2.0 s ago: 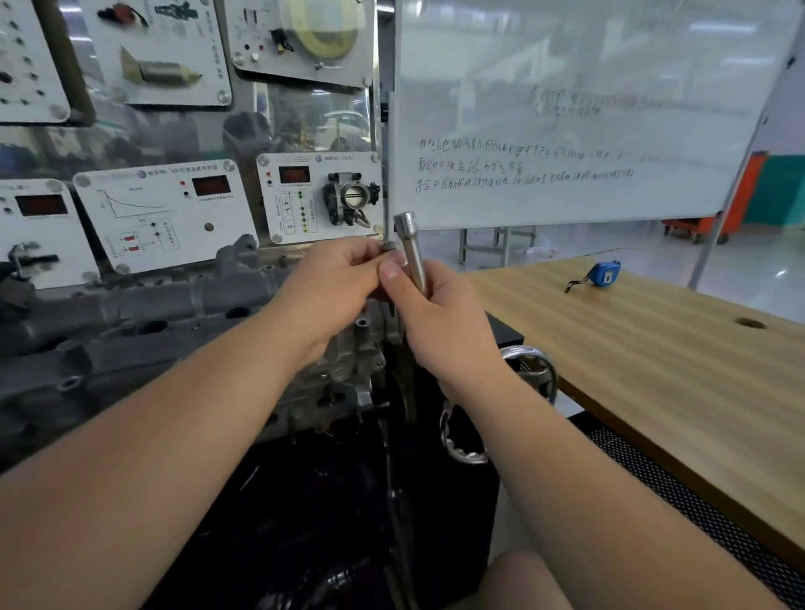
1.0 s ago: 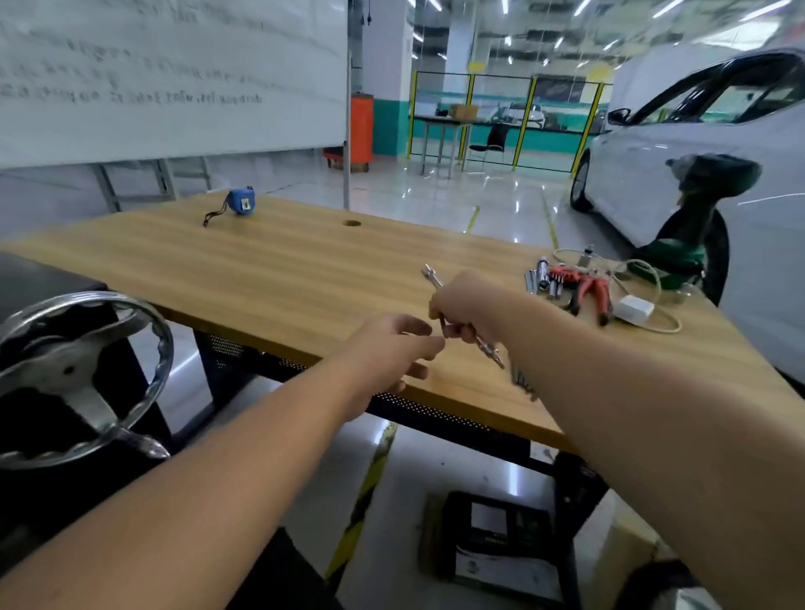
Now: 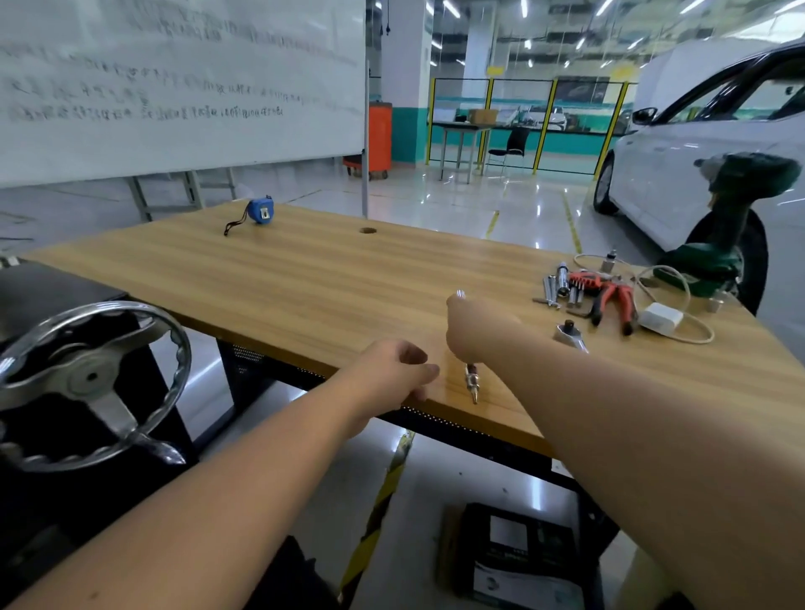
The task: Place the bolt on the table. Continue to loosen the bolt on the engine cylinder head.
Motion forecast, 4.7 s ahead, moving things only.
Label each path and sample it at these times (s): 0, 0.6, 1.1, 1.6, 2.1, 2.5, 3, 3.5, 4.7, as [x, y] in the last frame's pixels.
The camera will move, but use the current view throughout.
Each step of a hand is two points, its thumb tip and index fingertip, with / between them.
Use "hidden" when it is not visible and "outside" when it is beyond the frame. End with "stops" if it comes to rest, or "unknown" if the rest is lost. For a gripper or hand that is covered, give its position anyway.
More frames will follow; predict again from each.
steel socket extension bar with bit: [469, 365] [365, 330] outside hidden hidden hidden hidden hidden hidden
left hand: [435, 363]/[429, 354] [378, 342]/[384, 351] outside outside outside unknown
right hand: [468, 331]/[457, 315] [356, 285]/[346, 243] outside unknown

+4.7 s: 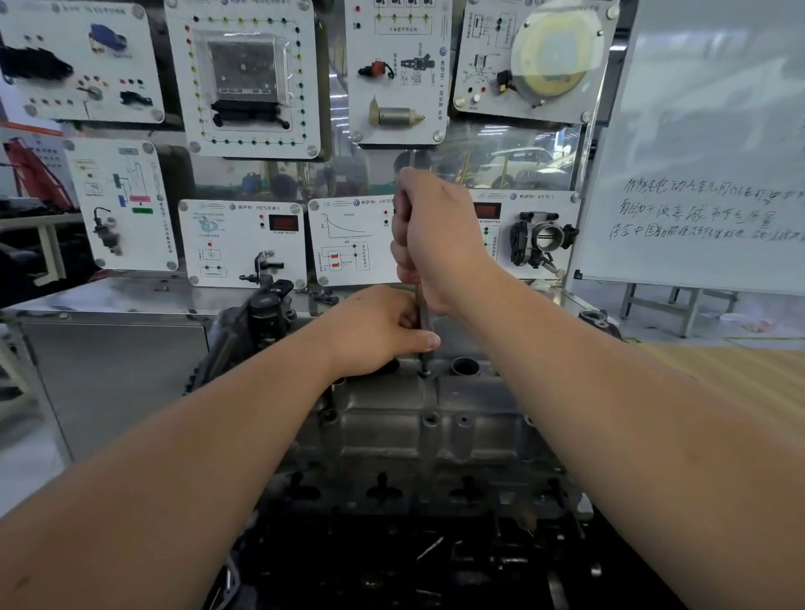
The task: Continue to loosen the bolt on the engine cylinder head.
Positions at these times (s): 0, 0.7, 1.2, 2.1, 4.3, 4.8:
steel socket extension bar with bit: [421, 304] [425, 361] [421, 319] [428, 327] [434, 195] [432, 247]
left hand: [439, 337]/[416, 339] [415, 330]/[406, 344] [441, 333]/[417, 337] [440, 326]/[419, 342] unknown
right hand: [404, 201]/[420, 215] [431, 190]/[400, 234] [420, 199]/[446, 212] [429, 191]/[437, 231] [412, 187]/[412, 219] unknown

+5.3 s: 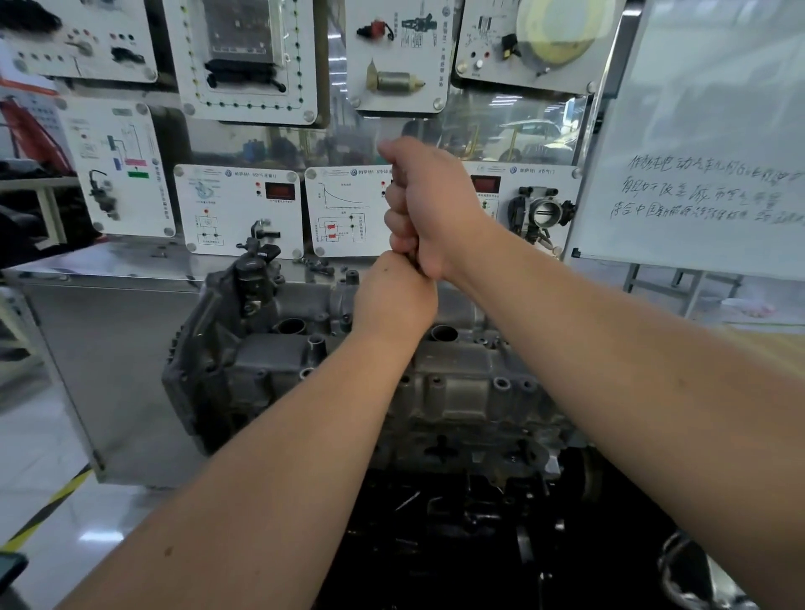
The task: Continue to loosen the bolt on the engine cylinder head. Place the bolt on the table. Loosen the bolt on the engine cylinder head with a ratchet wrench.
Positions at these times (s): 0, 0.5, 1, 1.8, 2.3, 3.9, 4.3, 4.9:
steel socket extension bar with bit: [414, 259] [407, 256] [415, 188] hidden hidden hidden [428, 228] [425, 228]
ratchet wrench with black handle: hidden hidden hidden hidden hidden hidden [583, 212] [547, 153]
left hand: [403, 274]/[408, 284] [411, 281]/[429, 289] [410, 279]/[434, 284] unknown
right hand: [382, 157]/[416, 179] [367, 132]/[398, 186] [389, 186]/[399, 217] unknown

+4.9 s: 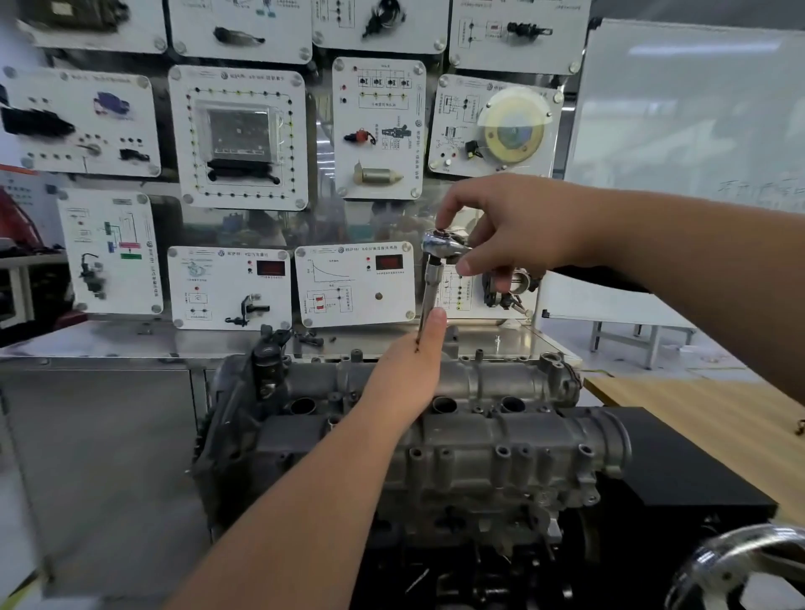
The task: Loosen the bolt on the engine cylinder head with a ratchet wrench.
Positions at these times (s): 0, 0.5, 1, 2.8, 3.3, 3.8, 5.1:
steel socket extension bar with bit: [425, 314] [422, 313] [413, 317] [414, 314] [418, 312] [414, 317] [407, 325]
ratchet wrench with black handle: [522, 262] [524, 256] [514, 262] [518, 253] [457, 250] [414, 247] [379, 260]
left hand: [442, 306]/[449, 355] [438, 311]/[441, 345] [434, 308]/[426, 356] [428, 316]/[432, 353] [431, 315]/[431, 354] [428, 314]/[428, 351] [424, 320]/[427, 357]
right hand: [455, 268]/[441, 233] [448, 265]/[429, 231] [440, 271]/[421, 233] [422, 249]/[436, 250] unknown

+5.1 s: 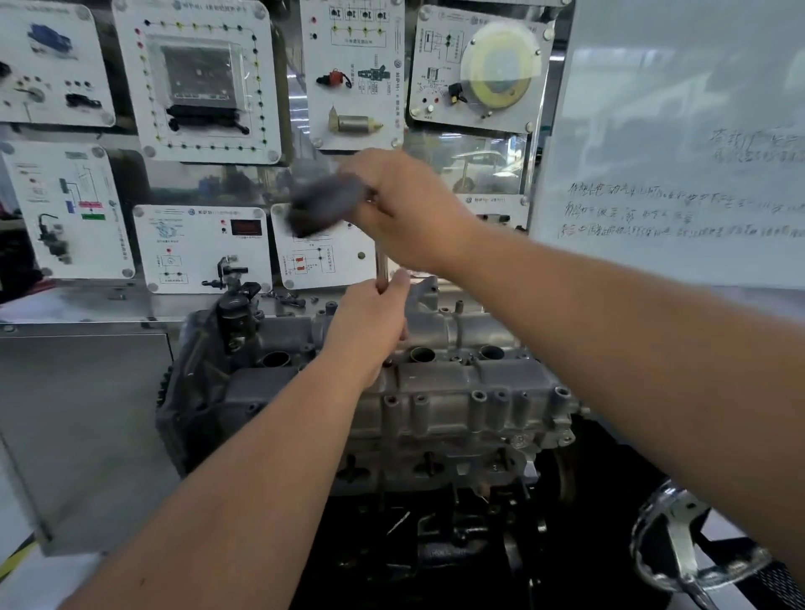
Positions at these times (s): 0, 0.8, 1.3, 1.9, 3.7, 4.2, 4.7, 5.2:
steel socket extension bar with bit: [382, 274] [401, 268] [391, 264] [392, 264] [385, 264] [378, 255] [412, 264] [382, 252]
ratchet wrench with black handle: [346, 197] [439, 175] [450, 173] [459, 174] hidden [466, 157] [380, 156] [483, 164]
left hand: [400, 269]/[404, 308] [417, 286]/[416, 311] [407, 273]/[412, 304] [415, 266]/[420, 299] [401, 263]/[407, 298] [392, 273]/[403, 300] [427, 266]/[419, 310] [393, 286]/[404, 303]
right hand: [328, 193]/[339, 217] [412, 163]/[392, 195] [384, 173]/[374, 194] [391, 170]/[381, 195] unknown

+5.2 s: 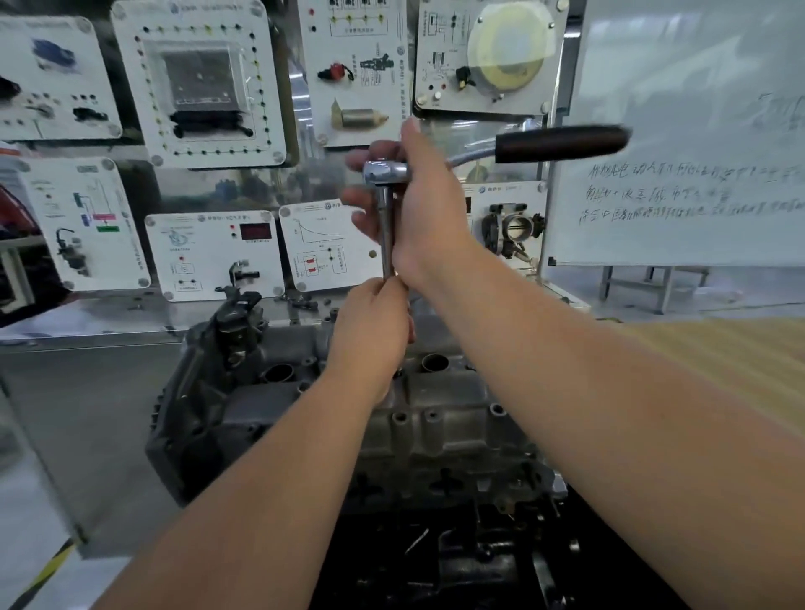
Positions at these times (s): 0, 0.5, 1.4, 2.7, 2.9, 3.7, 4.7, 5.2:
steel socket extension bar with bit: [386, 254] [402, 268] [410, 266] [395, 256] [402, 260] [384, 259] [405, 262] [404, 265]
ratchet wrench with black handle: [493, 150] [334, 152] [360, 149] [508, 146] [408, 169] [462, 147] [415, 167] hidden
left hand: [399, 291]/[412, 308] [421, 286]/[422, 309] [423, 273]/[426, 317] [413, 275]/[421, 315] [418, 269]/[421, 319] [405, 286]/[415, 313] [427, 268]/[428, 312] [419, 273]/[423, 309]
right hand: [398, 127]/[359, 161] [350, 189]/[349, 199] [369, 190]/[367, 195] [414, 119]/[369, 161] [382, 161]/[367, 172] [377, 136]/[353, 156] [391, 157]/[382, 179] unknown

